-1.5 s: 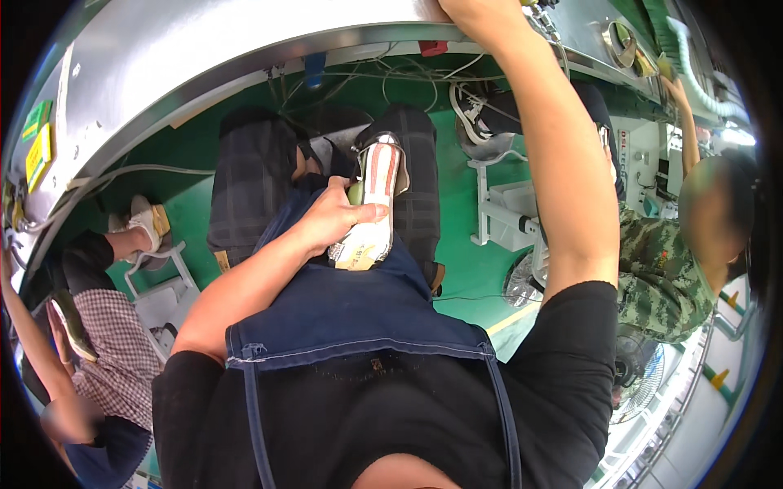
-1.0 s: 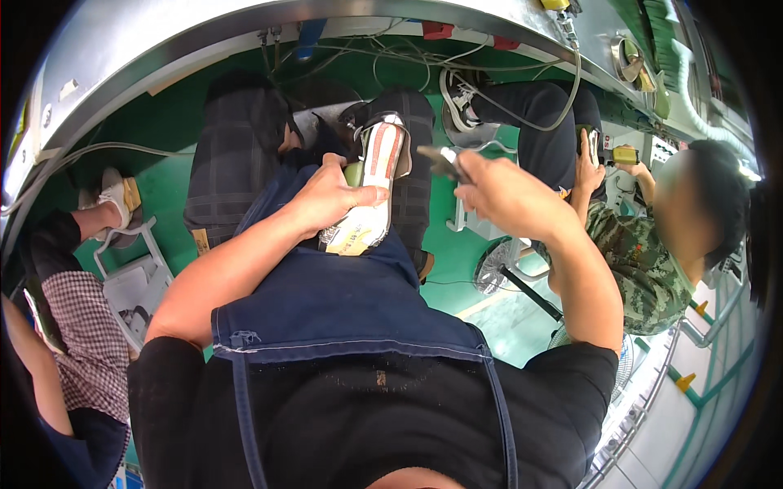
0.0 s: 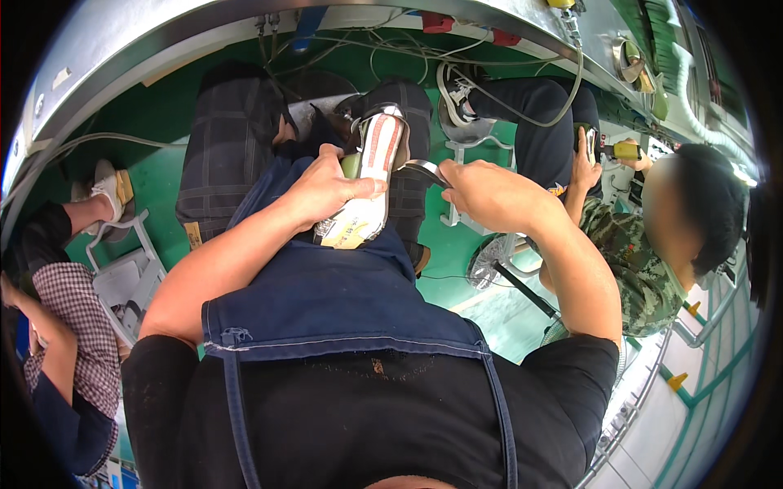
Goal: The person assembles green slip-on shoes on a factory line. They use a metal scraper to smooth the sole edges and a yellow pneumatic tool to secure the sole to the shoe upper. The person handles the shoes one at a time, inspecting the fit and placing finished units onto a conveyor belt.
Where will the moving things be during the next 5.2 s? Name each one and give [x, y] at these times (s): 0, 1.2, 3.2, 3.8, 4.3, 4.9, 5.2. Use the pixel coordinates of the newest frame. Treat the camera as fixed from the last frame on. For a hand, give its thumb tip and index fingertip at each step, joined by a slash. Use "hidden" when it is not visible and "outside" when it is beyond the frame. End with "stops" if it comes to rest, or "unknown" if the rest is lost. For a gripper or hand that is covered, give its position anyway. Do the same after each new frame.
metal lasting pliers: [434, 172] [413, 167] [407, 155] [403, 157] [402, 173] [402, 178] [400, 183]
left hand: [382, 184]/[349, 164] [381, 183]/[348, 162] [382, 176]/[352, 122] [371, 173]/[355, 126] [391, 93]/[410, 114] [393, 96]/[410, 114] [360, 135]/[357, 115]
right hand: [450, 194]/[456, 186] [436, 183]/[436, 168] [418, 179]/[423, 164] [418, 180]/[420, 169] [416, 192]/[419, 179] [427, 195]/[425, 181] [432, 198]/[423, 186]

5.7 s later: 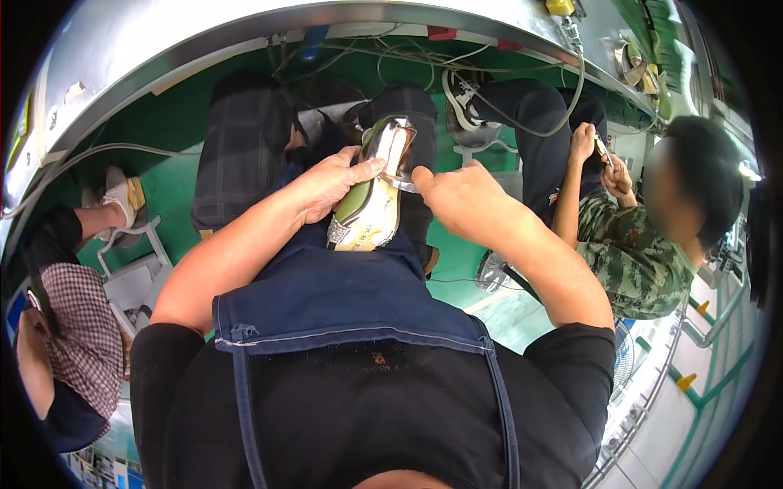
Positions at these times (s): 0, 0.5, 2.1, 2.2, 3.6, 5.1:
green shoe on a last: [373, 187] [373, 191] [370, 192] [369, 193] [375, 179] [368, 161]
metal lasting pliers: [410, 186] [553, 21] hidden hidden hidden hidden
yellow pneumatic tool: [559, 6] [559, 6] [435, 162] [431, 162] outside hidden
left hand: [384, 156]/[377, 158] [376, 170]/[366, 158] [386, 166]/[369, 155] [386, 168]/[368, 156] [397, 186]/[371, 157] [377, 181]/[365, 80]
right hand: [436, 198]/[435, 185] [546, 49]/[558, 23] [467, 219]/[463, 193] [463, 218]/[459, 192] [582, 5]/outside [402, 217]/[417, 196]

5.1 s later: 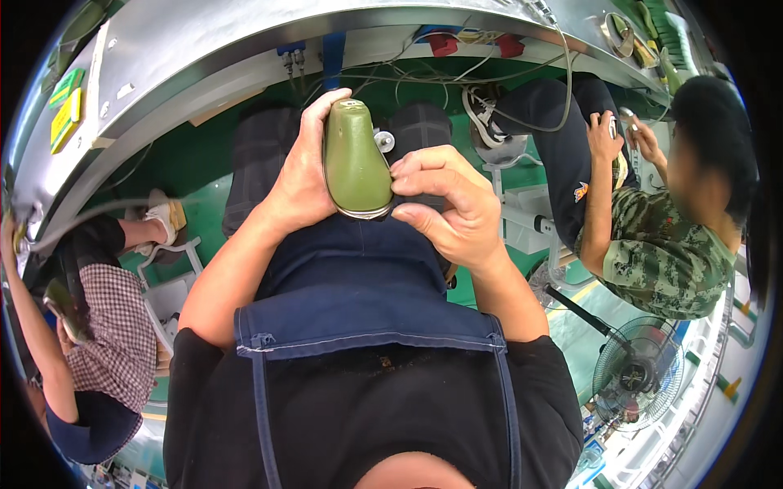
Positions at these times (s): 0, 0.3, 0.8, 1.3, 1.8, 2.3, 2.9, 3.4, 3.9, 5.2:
green shoe on a last: [357, 161] [360, 171] [358, 202] [375, 207] [381, 176] [415, 183] [420, 198] [395, 152] [392, 168] [385, 182]
left hand: [377, 185]/[348, 90] [374, 187]/[349, 99] [374, 234]/[348, 159] [384, 237]/[356, 162] [387, 189]/[347, 128] [412, 201]/[403, 138] [418, 205]/[415, 155] [406, 181]/[388, 108] [395, 127]/[402, 116] [404, 151]/[387, 122]
right hand: [391, 210]/[399, 186] [376, 245]/[392, 173] [352, 237]/[356, 154] [388, 254]/[370, 156] [425, 203]/[409, 202] [452, 200]/[441, 209] [453, 214]/[446, 219] [447, 177]/[433, 179] [424, 134]/[415, 117] [403, 151]/[410, 123]

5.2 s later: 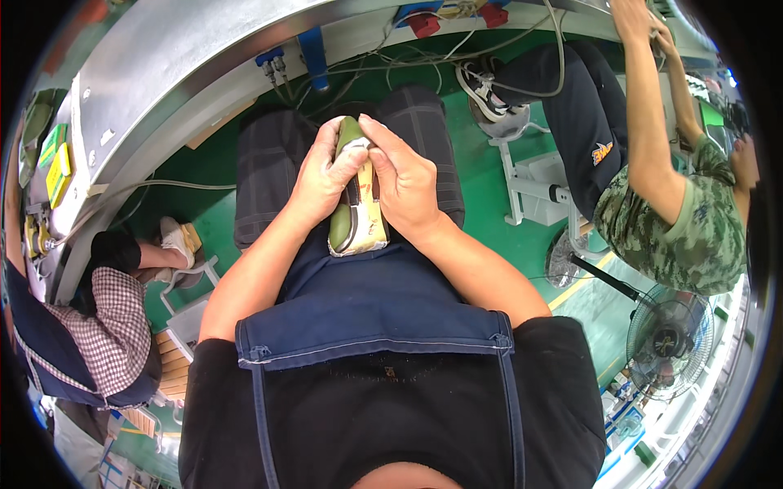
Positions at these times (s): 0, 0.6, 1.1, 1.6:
green shoe on a last: [355, 189] [351, 185] [357, 177] [330, 85]
left hand: [368, 153]/[353, 120] [376, 220]/[348, 135] [378, 225]/[347, 125] [372, 125]/[430, 117]
right hand: [367, 153]/[368, 121] [360, 184]/[359, 138] [376, 222]/[381, 134] [436, 197]/[390, 62]

